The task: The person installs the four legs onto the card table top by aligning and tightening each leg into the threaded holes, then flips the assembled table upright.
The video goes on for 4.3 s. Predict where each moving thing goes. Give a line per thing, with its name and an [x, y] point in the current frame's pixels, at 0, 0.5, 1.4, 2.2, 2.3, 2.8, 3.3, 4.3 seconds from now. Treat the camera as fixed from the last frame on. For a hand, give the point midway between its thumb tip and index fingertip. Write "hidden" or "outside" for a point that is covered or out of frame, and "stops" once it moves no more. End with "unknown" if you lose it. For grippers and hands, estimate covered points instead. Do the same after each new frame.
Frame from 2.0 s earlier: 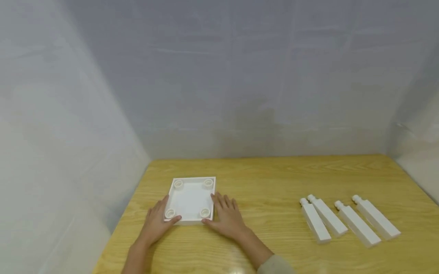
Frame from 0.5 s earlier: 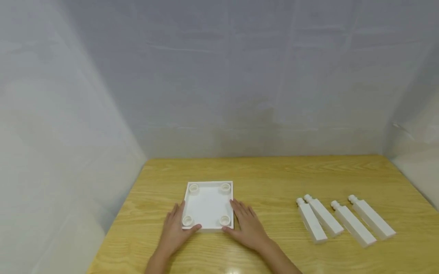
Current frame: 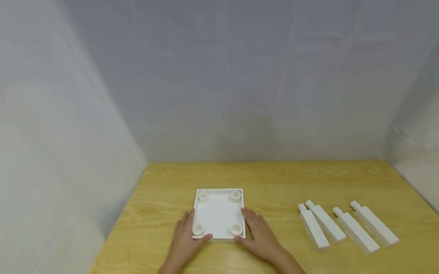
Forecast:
white square table top: [219, 214] [228, 216] [241, 219] [247, 221] [248, 222] [251, 222] [253, 223] [255, 224]
left hand: [197, 218] [207, 221] unknown

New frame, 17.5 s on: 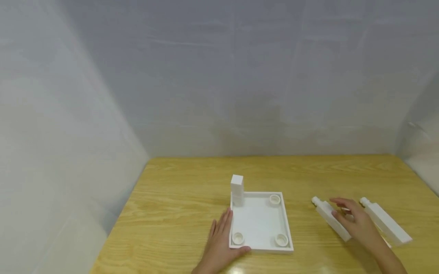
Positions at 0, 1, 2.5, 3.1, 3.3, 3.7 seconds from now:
white threaded table leg: [333, 219] [334, 220] [306, 205] [297, 204] [295, 204] [286, 195]
right hand: [321, 203] [325, 219] [301, 203] [293, 204] [291, 202] [282, 187]

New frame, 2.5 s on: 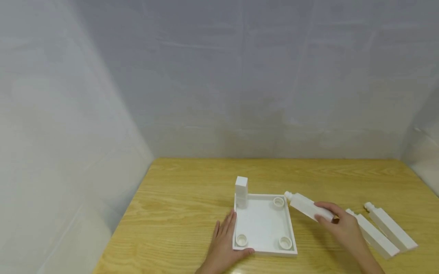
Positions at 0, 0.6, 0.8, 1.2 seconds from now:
white threaded table leg: [310, 208] [301, 207] [299, 207] [291, 197]
right hand: [305, 206] [297, 206] [295, 204] [286, 189]

